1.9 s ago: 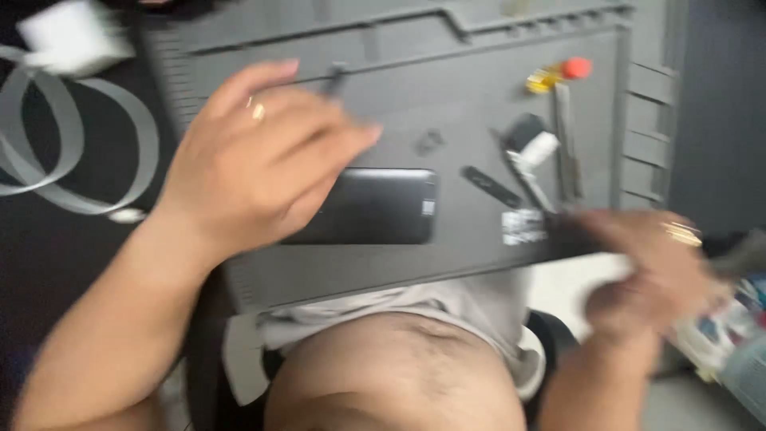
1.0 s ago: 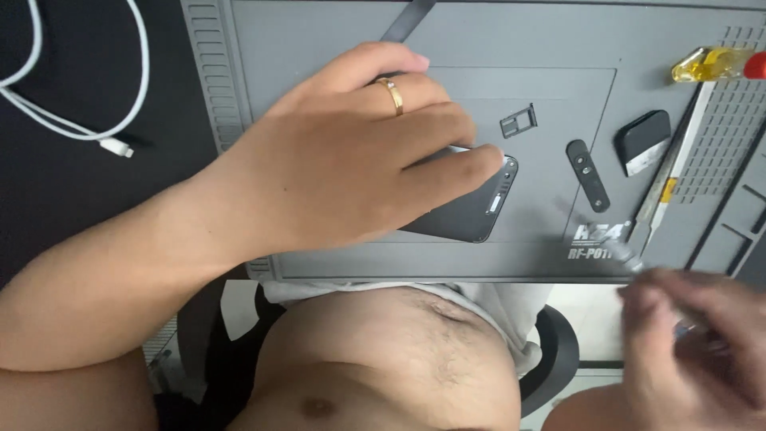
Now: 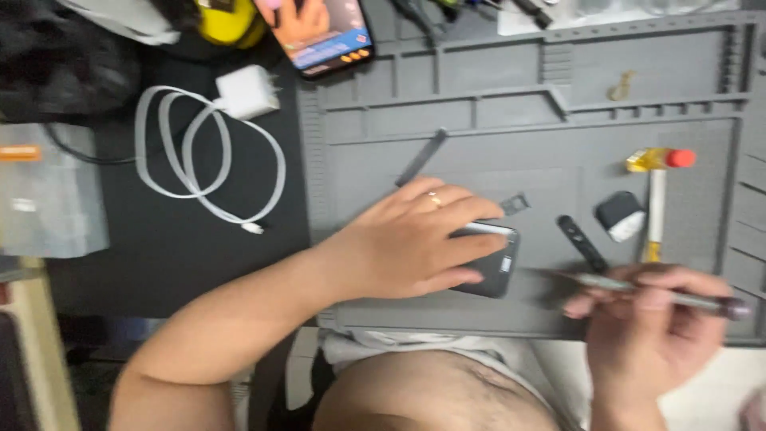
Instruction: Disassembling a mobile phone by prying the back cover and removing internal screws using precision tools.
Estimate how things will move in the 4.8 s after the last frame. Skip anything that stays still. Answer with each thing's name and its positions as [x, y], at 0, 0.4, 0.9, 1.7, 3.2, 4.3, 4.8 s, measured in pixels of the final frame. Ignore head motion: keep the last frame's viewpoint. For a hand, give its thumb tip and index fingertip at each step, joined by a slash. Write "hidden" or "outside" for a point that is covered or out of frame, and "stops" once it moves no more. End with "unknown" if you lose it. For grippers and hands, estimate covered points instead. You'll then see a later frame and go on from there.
silver precision screwdriver with purple cap: [652, 293] [569, 322] [559, 314] [527, 299] [524, 297] [600, 303] [658, 328]
left hand: [478, 274]/[492, 243] [469, 293]/[507, 238] [467, 292]/[502, 237] [447, 275]/[462, 238] [444, 259]/[464, 237] [529, 245]/[519, 252] [492, 177]/[501, 162]
right hand: [652, 292]/[655, 287] [555, 320]/[556, 319] [537, 303]/[541, 297] [515, 294]/[527, 244] [524, 292]/[549, 311] [609, 308]/[618, 302] [632, 316]/[639, 315]

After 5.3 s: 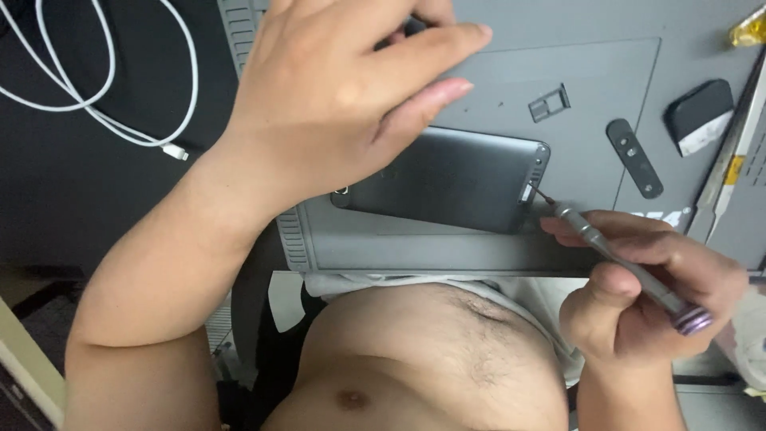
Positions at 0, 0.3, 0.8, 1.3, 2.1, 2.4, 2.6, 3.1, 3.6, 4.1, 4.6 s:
dark grey smartphone: [440, 176] [440, 176] [456, 190] [454, 184] [451, 184] [451, 183] [452, 183] [455, 182] [451, 184] [434, 174] [434, 174]
silver precision screwdriver with purple cap: [622, 263] [613, 260] [554, 212] [549, 221] [558, 223] [557, 214] [560, 216] [566, 211] [611, 238] [662, 224] [612, 200]
left hand: [463, 71]/[465, 43] [455, 82]/[452, 64] [468, 185]/[468, 161] [441, 226]/[471, 159] [440, 202]/[462, 157] [439, 200]/[456, 155] [439, 201]/[460, 153] [455, 192]/[471, 155] [500, 167]/[511, 154] [509, 78]/[500, 96] [445, 53]/[464, 52]
right hand: [608, 270]/[622, 260] [584, 242]/[613, 254] [554, 211]/[619, 271] [557, 227]/[580, 218] [566, 231]/[608, 272] [561, 206]/[610, 252] [558, 209]/[609, 245] [562, 224]/[627, 237] [605, 237]/[622, 219] [647, 227]/[674, 210] [622, 205]/[635, 196]

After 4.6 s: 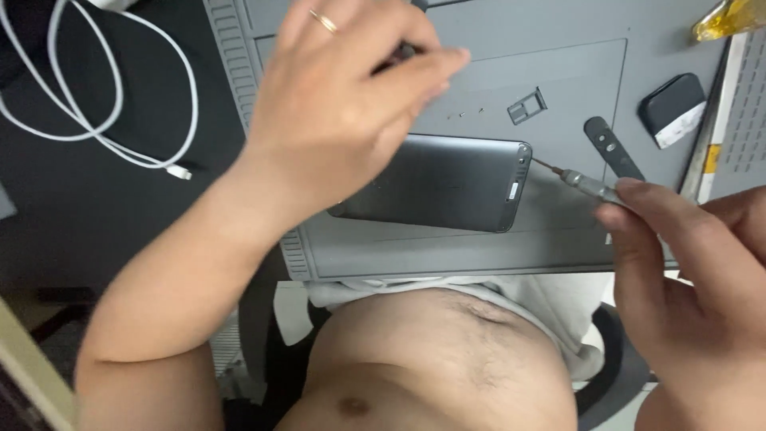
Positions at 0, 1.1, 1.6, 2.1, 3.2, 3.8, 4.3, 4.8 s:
dark grey smartphone: [431, 182] [451, 188] [447, 191] [440, 191] [429, 194] [437, 189] [449, 193] [448, 191]
silver precision screwdriver with purple cap: [604, 194] [525, 169] [552, 164] [532, 168] [534, 172] [559, 177] [652, 228] [659, 245]
left hand: [433, 65]/[450, 63] [423, 187]/[423, 142] [420, 182]/[402, 148] [413, 181]/[411, 151] [413, 183]/[412, 145] [463, 174]/[471, 146] [519, 146]/[554, 157] [563, 159]/[552, 172]
right hand: [614, 198]/[626, 188] [561, 151]/[560, 189] [547, 155]/[600, 206] [604, 162]/[583, 180] [536, 179]/[595, 180] [577, 184]/[600, 191] [649, 235]/[664, 224] [655, 242]/[672, 231]

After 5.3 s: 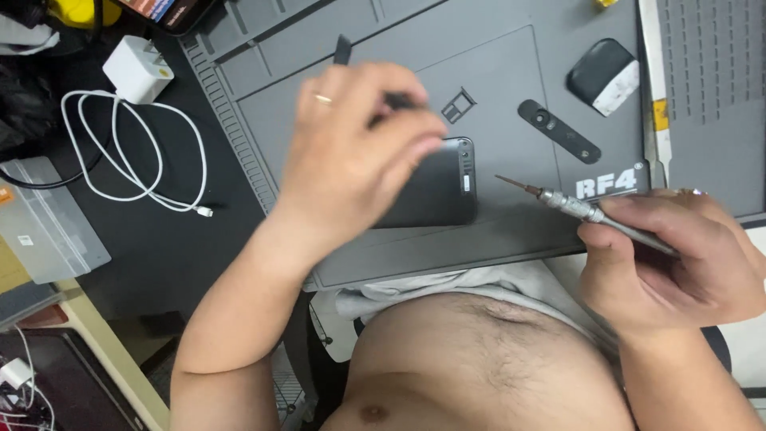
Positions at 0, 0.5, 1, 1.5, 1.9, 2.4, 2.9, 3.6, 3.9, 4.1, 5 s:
dark grey smartphone: [407, 188] [407, 188] [404, 189] [369, 191] [398, 187] [427, 207] [444, 279] [365, 234] [352, 217] [362, 215] [402, 202]
silver precision screwdriver with purple cap: [592, 214] [524, 191] [527, 197] [551, 187] [669, 112] outside outside hidden hidden hidden hidden
black pry tool with metal blade: [603, 77] [603, 77] [603, 77] [603, 77] [603, 77] [603, 77] [603, 77] [697, 126] [732, 145] [592, 178] [474, 208]
left hand: [442, 134]/[435, 135] [402, 117]/[421, 114] [448, 165]/[441, 151] [389, 104]/[388, 72] [424, 232]/[419, 124] [468, 241]/[453, 185] [440, 296]/[424, 274] [334, 219]/[339, 199] [290, 173]/[313, 197] [327, 186]/[318, 202] [353, 205]/[344, 182]
right hand: [592, 231]/[620, 205] [535, 189]/[547, 192] [543, 200]/[557, 199] [566, 200]/[585, 190] outside outside outside [660, 89]/[654, 67] [714, 155]/[719, 149] [568, 189]/[566, 187] [477, 205]/[479, 202]

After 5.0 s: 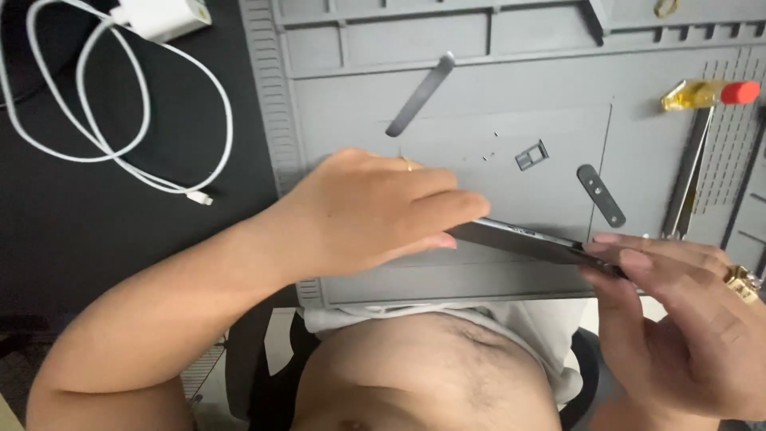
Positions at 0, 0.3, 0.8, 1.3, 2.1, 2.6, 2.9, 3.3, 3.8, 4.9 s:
dark grey smartphone: [509, 239] [512, 234] [512, 226] [500, 213] [460, 164] [422, 197] [437, 248] [450, 245] [460, 266] [511, 248]
black pry tool with metal blade: [610, 265] [603, 258] [642, 238] [647, 222] [611, 237] [595, 245] [595, 237] [656, 245] [613, 338] [721, 296]
left hand: [445, 231]/[457, 209] [448, 230]/[463, 199] [463, 224]/[466, 192] [467, 189]/[460, 193] [411, 155]/[474, 135] [344, 195]/[535, 193] [399, 358]/[484, 304] [416, 304]/[506, 231] [422, 328]/[496, 293] [470, 255]/[513, 234]
right hand: [599, 259]/[626, 262] [609, 266]/[628, 260] [634, 242]/[681, 234] [644, 236]/[683, 206] [618, 236]/[637, 203] [595, 244]/[624, 225] [593, 237]/[626, 212] [630, 240]/[677, 221] [593, 346]/[585, 325] [702, 304]/[712, 280]

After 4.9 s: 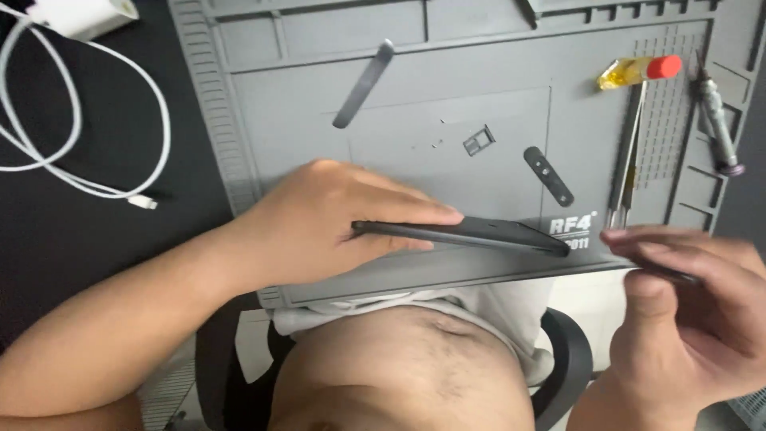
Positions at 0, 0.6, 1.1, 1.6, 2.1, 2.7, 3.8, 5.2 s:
dark grey smartphone: [461, 235] [459, 240] [456, 238] [462, 253] [451, 240] [455, 234] [470, 246] [470, 249]
black pry tool with metal blade: [658, 268] [556, 278] [534, 288] [541, 306] [498, 280] [493, 278] [499, 288] [456, 298]
left hand: [421, 245]/[460, 220] [407, 236]/[461, 225] [410, 241]/[455, 227] [386, 225]/[463, 254] [402, 230]/[456, 234] [416, 231]/[462, 219] [424, 251]/[455, 238] [423, 274]/[460, 238]
right hand: [640, 277]/[652, 253] [586, 265]/[580, 281] [557, 284]/[543, 291] [561, 289]/[546, 306] [515, 284]/[514, 274] [514, 297]/[505, 261] [535, 259]/[530, 280] [467, 307]/[473, 271]

